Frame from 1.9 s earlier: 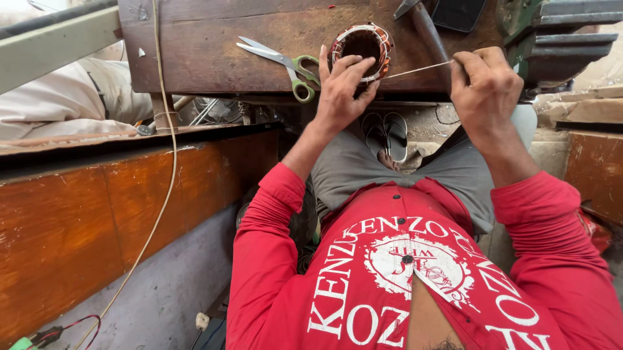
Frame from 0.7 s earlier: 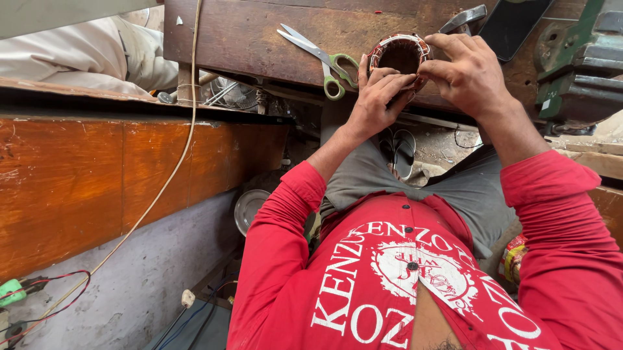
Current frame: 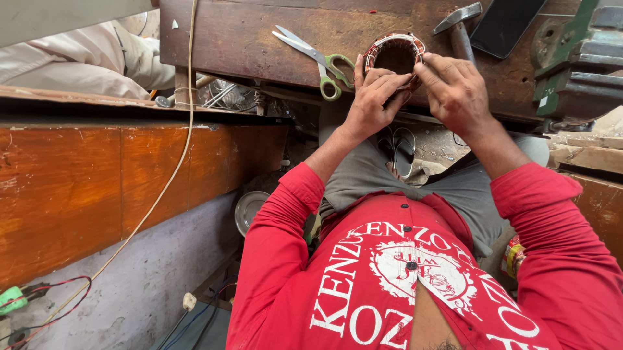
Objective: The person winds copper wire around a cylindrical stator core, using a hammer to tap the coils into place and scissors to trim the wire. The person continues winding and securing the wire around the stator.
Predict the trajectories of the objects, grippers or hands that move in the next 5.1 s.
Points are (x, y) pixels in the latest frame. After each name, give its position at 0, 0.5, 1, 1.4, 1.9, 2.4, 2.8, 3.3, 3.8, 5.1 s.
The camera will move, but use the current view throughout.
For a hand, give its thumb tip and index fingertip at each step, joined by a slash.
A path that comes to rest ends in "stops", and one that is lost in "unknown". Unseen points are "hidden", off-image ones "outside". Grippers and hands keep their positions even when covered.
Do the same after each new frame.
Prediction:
white binding thread: (414, 77) (418, 76) (415, 78) (415, 76) (408, 85) (411, 78) (405, 95) (455, 80) (427, 76) (420, 95)
left hand: (405, 94)/(410, 74) (407, 94)/(412, 73) (407, 94)/(412, 71) (405, 94)/(409, 71) (403, 94)/(407, 68) (404, 92)/(411, 71) (406, 91)/(406, 61) (407, 87)/(413, 65) (409, 90)/(404, 52) (408, 83)/(400, 46)
right hand: (429, 81)/(419, 65) (428, 70)/(430, 61) (426, 69)/(428, 71) (425, 73)/(428, 68) (431, 74)/(427, 69) (418, 86)/(420, 69) (398, 105)/(404, 96) (505, 83)/(508, 81) (433, 60)/(433, 61) (435, 95)/(435, 99)

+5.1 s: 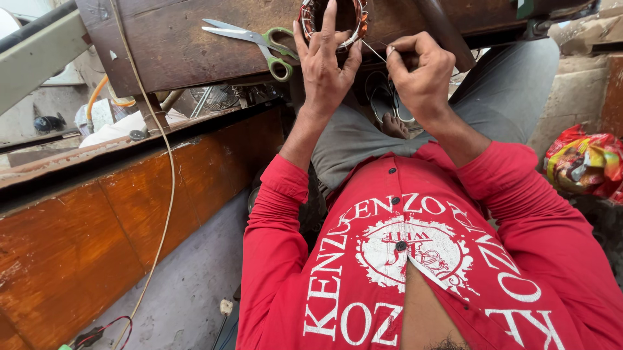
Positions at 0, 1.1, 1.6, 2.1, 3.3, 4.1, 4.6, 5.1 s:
white binding thread: (375, 52) (366, 32) (373, 45) (376, 35) (372, 37) stops
left hand: (359, 41)/(330, 7) (360, 43)/(324, 8) (361, 43)/(320, 10) (363, 44)/(349, 17) (361, 42)/(348, 18) (356, 43)/(352, 25) (357, 44)/(358, 33) (365, 42)/(357, 34)
right hand: (392, 46)/(393, 50) (362, 27)/(366, 10) (374, 38)/(374, 34) (368, 37)/(367, 25) (406, 30)/(405, 27) (385, 21)/(388, 19) (378, 33)/(388, 21) (378, 35)/(395, 23)

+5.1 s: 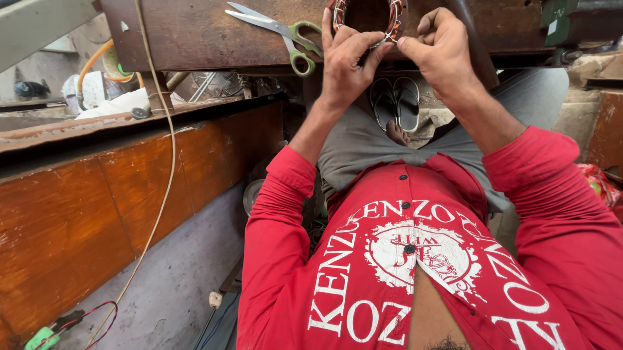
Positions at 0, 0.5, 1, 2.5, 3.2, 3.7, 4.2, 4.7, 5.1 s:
copper-wound stator core: (367, 16) (366, 12) outside (367, 13) (365, 13) (371, 14) (371, 17) (370, 16) (371, 11)
white binding thread: (391, 39) (386, 38) (386, 33) (408, 26) (391, 46) (398, 55) (395, 56) (391, 42) (387, 32)
left hand: (390, 45)/(383, 36) (394, 39)/(379, 28) (391, 24)/(373, 29) (385, 43)/(376, 11) (385, 46)/(385, 12) (389, 49)/(366, 4) (390, 49)/(367, 3) (388, 50)/(360, 2) (389, 52)/(360, 4)
right hand: (402, 39)/(420, 29) (392, 45)/(403, 45) (388, 41)/(399, 41) (430, 4)/outside (413, 37)/(415, 34) (420, 61)/(425, 57) (414, 59)/(419, 54) (398, 37)/(405, 38) (389, 36)/(392, 24)

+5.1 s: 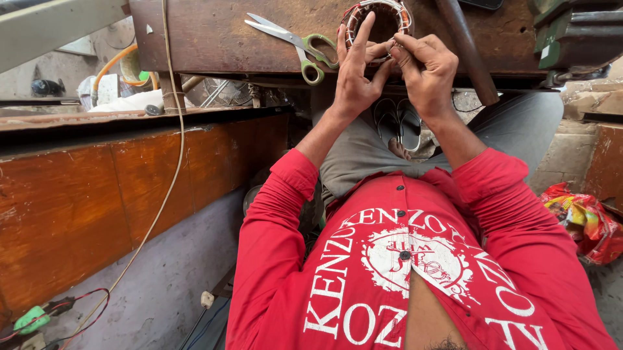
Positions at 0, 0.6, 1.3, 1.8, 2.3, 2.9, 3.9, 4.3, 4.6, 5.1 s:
copper-wound stator core: (378, 25) (376, 27) (374, 58) hidden hidden (377, 50) (377, 45) (379, 31) (382, 29) (388, 27)
white binding thread: (391, 45) (394, 45) hidden hidden (395, 59) (393, 57) (398, 54) (403, 54) (402, 51) (379, 69)
left hand: (392, 64)/(367, 17) (393, 62)/(366, 16) (387, 62)/(376, 44) (387, 61)/(386, 53) (388, 61)/(389, 55) (388, 63)/(389, 54) (401, 73)/(390, 42) (398, 60)/(395, 51) (406, 75)/(396, 41) (375, 73)/(386, 43)
right hand: (393, 49)/(396, 38) (402, 45)/(402, 35) (428, 56)/(421, 67) (416, 59)/(410, 71) (399, 77)/(395, 81) (397, 60)/(409, 77) (407, 58)/(414, 82) (407, 58)/(411, 79) (411, 54)/(414, 75) (386, 73)/(384, 90)

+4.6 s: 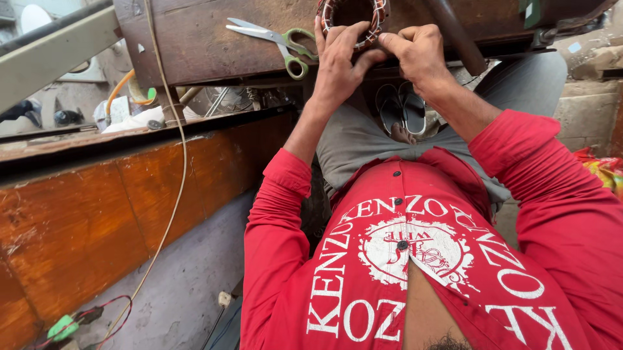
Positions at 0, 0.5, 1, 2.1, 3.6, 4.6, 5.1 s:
copper-wound stator core: (351, 17) (350, 15) (344, 8) (346, 18) (377, 17) (382, 8) (367, 16)
white binding thread: (376, 36) (357, 58) (382, 24) (365, 54) (367, 57) (388, 45) (387, 49)
left hand: (382, 59)/(367, 27) (352, 62)/(357, 31) (374, 43)/(374, 38) (356, 66)/(344, 37) (359, 71)/(352, 39) (357, 59)/(362, 33) (392, 59)/(375, 58)
right hand: (385, 38)/(391, 58) (365, 60)/(365, 77) (363, 62)/(364, 76) (371, 63)/(370, 59) (366, 74)/(363, 62) (373, 61)/(371, 50) (376, 69)/(374, 71)

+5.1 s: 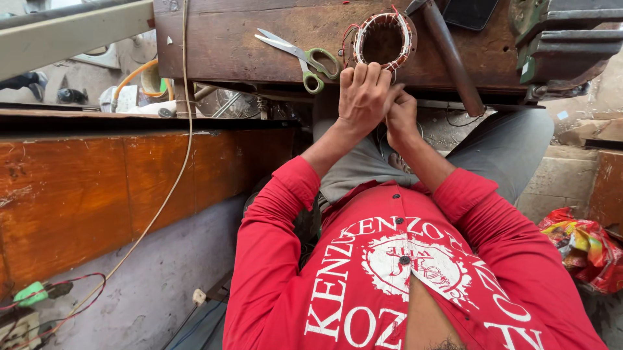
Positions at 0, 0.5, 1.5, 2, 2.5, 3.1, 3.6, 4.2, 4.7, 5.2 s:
white binding thread: (394, 76) (381, 76) (381, 81) (363, 83) (361, 86) (365, 85) (363, 88) (367, 89) (365, 89) (361, 94)
left hand: (399, 85)/(384, 81) (375, 80)/(377, 73) (377, 87)/(372, 86) (355, 85)/(351, 87) (353, 86)/(351, 82) (357, 84)/(353, 87) (358, 79)/(354, 82) (364, 79)/(368, 81) (358, 84)/(352, 86) (359, 81)/(356, 86)
right hand: (381, 93)/(378, 94) (377, 94)/(370, 87) (386, 83)/(389, 80) (373, 85)/(375, 83) (366, 92)/(369, 90) (371, 87)/(374, 86) (366, 95)/(368, 95) (368, 98)/(367, 95) (372, 94)/(375, 93) (364, 105)/(363, 104)

